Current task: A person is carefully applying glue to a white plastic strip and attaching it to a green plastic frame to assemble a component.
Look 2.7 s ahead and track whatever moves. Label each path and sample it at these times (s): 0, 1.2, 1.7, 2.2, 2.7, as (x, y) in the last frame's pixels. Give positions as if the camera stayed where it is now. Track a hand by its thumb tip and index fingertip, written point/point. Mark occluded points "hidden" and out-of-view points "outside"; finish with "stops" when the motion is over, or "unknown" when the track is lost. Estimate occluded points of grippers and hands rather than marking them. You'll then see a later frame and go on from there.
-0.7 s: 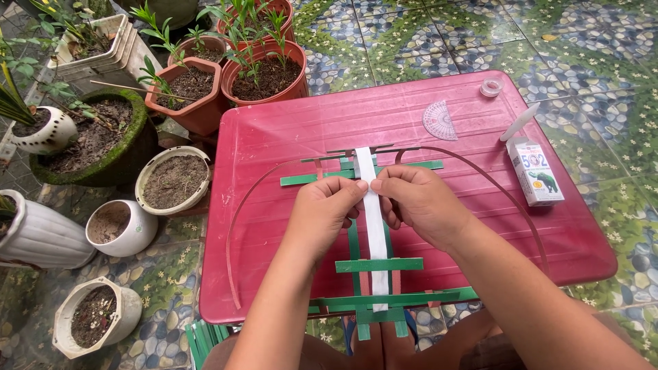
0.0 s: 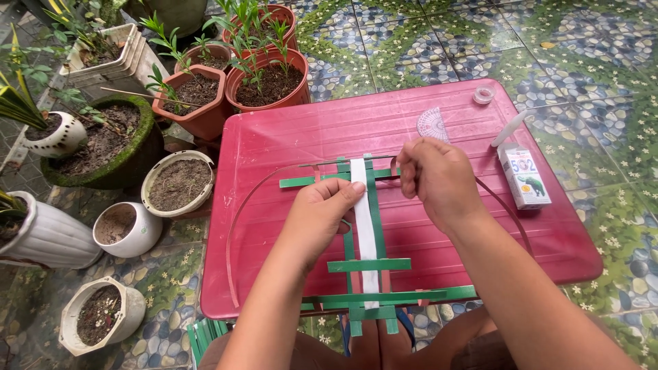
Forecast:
green plastic frame with white and red strips: (366, 245) (319, 233) (309, 240) (308, 229) (311, 202)
left hand: (360, 186)/(361, 201) (310, 163)/(310, 169) (315, 147)/(316, 164) (326, 154)/(308, 161) (327, 135)/(300, 141)
right hand: (408, 148)/(401, 159) (510, 107)/(496, 118) (509, 106)/(496, 116) (505, 110)/(492, 119) (499, 107)/(488, 117)

